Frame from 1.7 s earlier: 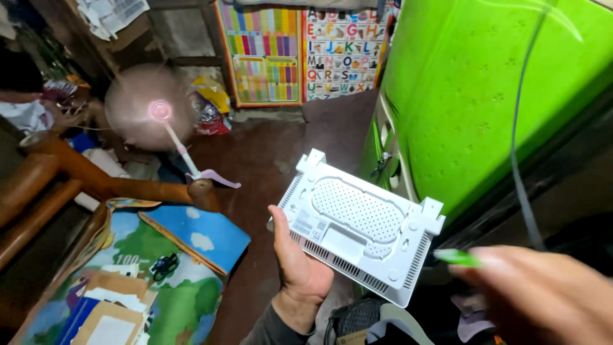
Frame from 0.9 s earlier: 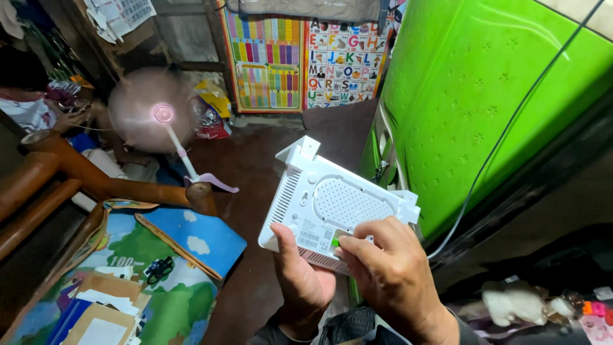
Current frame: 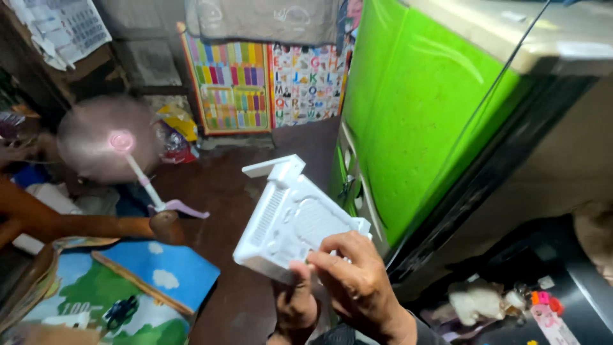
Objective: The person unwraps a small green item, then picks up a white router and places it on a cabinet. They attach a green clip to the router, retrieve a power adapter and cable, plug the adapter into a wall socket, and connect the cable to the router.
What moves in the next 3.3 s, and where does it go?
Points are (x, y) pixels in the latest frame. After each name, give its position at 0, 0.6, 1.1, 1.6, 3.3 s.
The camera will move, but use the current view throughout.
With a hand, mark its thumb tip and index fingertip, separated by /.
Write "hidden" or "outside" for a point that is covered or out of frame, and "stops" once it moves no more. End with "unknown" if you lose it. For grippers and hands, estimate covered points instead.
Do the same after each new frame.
white router with antennas: (297, 225) (301, 210) (300, 209) (306, 230) (343, 178)
fiber cable with green connector: (312, 257) (287, 224) (293, 226) (286, 228) hidden
left hand: (301, 267)/(308, 248) (299, 233)/(308, 214) (305, 235)/(311, 215) (296, 241)/(306, 221) (350, 209)/(336, 181)
right hand: (319, 265)/(317, 254) (364, 281)/(346, 260) (368, 282)/(344, 262) (362, 285)/(343, 266) (481, 262)/(458, 244)

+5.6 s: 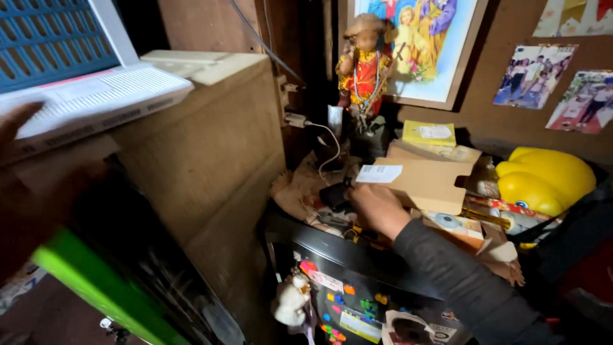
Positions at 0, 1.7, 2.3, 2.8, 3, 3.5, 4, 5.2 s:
white router with antennas: (86, 101) outside stops
black power adapter with cord: hidden (128, 212) hidden hidden hidden (130, 260) (120, 268) hidden
black plug on dark lamp cord: (305, 86) (305, 86) (305, 86) (305, 86) (305, 86) (305, 86) (297, 93) (283, 105)
left hand: (113, 185)/(76, 129) (139, 222)/(160, 201) (136, 210)/(136, 195) (138, 220)/(138, 209) (144, 221)/(143, 214) (116, 262)/(160, 230) (113, 252)/(156, 237) (145, 281)/(141, 262)
right hand: (351, 217)/(354, 201) (289, 149)/(290, 140) unknown

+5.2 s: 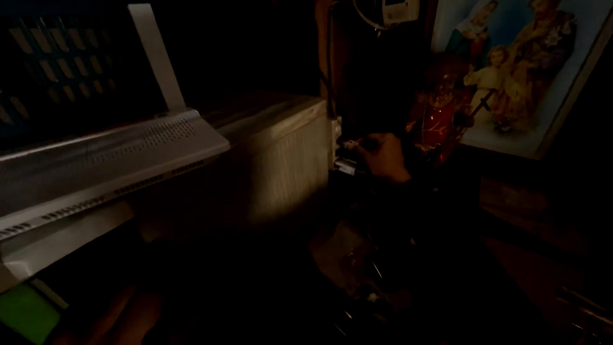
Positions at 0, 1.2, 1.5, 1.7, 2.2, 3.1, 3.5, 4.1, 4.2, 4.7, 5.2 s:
black power adapter with cord: hidden (208, 289) (201, 260) (181, 270) (203, 315) outside outside outside outside (204, 330) (181, 324)
black plug on dark lamp cord: (364, 145) (380, 131) (305, 143) (305, 143) (305, 143) hidden hidden hidden hidden hidden hidden
left hand: (194, 313)/(195, 292) (198, 292)/(225, 239) (239, 282)/(208, 224) (160, 260)/(213, 231) (184, 339)/(242, 277) outside/(196, 319) outside/(232, 324) outside outside (196, 336)/(216, 313) (175, 322)/(200, 335)
right hand: (351, 145)/(358, 145) (378, 146)/(397, 140) (323, 200)/(337, 180) (245, 283)/(248, 246) outside/(184, 291) outside/(282, 339) outside outside outside outside/(204, 317) outside

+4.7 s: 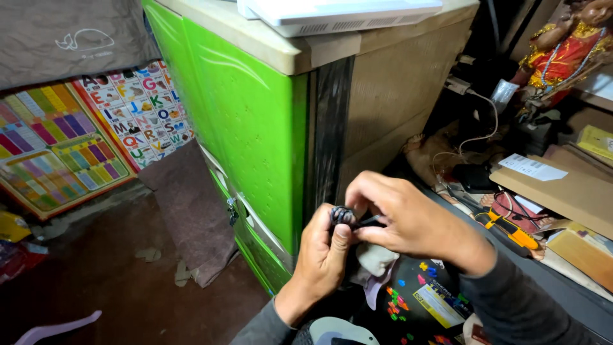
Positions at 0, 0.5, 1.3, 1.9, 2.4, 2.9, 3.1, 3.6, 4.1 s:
black power adapter with cord: (349, 218) (334, 210) (327, 201) (333, 242) (330, 238) (333, 274) (343, 264) (340, 254) (348, 244)
left hand: (343, 222)/(348, 210) (327, 208)/(336, 225) (325, 202)/(328, 213) (347, 269)/(342, 245) (333, 243)/(322, 248) (332, 292)/(316, 275) (358, 305)/(354, 276) (342, 275)/(334, 242) (355, 263)/(360, 223)
right hand: (355, 235)/(356, 206) (364, 255)/(367, 245) (322, 298)/(319, 301) (395, 246)/(385, 263) (341, 274)/(340, 268) (362, 293)/(354, 266) (364, 310)/(347, 252) (351, 257)/(349, 242) (361, 244)/(350, 248)

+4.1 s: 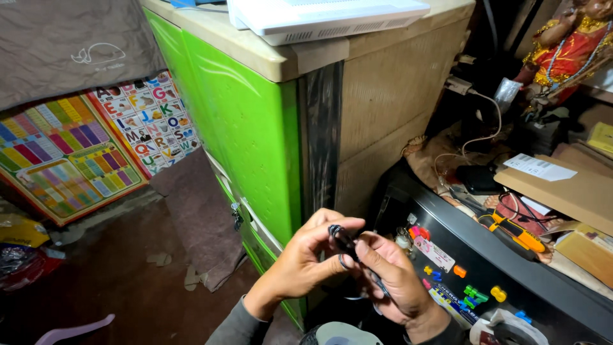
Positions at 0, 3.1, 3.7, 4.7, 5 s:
black power adapter with cord: (349, 245) (221, 293) (268, 219) (280, 221) (287, 214)
left hand: (354, 263)/(360, 224) (190, 198)/(204, 220) (272, 217)/(277, 239) (258, 209)/(276, 211) (275, 208)/(288, 221)

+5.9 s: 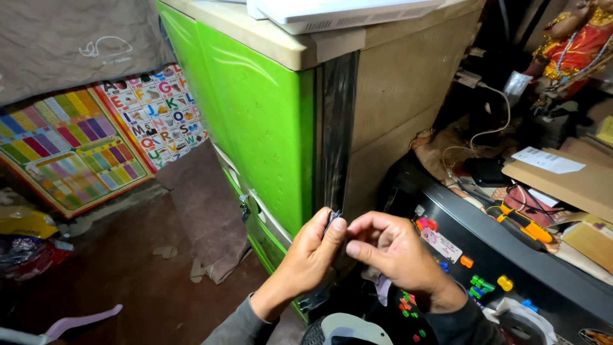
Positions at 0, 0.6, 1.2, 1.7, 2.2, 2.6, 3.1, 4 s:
black power adapter with cord: (336, 220) (322, 231) (375, 250) (343, 238) (338, 212) (338, 209) (350, 234) (458, 288)
left hand: (341, 222)/(334, 237) (327, 227)/(308, 239) (363, 259)/(364, 274) (337, 212)/(349, 231) (336, 212)/(344, 228) (338, 211)/(346, 227) (347, 221)/(346, 239) (353, 233)/(338, 239)
right hand: (351, 249)/(348, 238) (397, 249)/(388, 243) (372, 229)/(369, 225) (359, 253)/(355, 238) (346, 274)/(351, 259) (347, 282)/(352, 262) (373, 281)/(367, 274) (457, 250)/(444, 246)

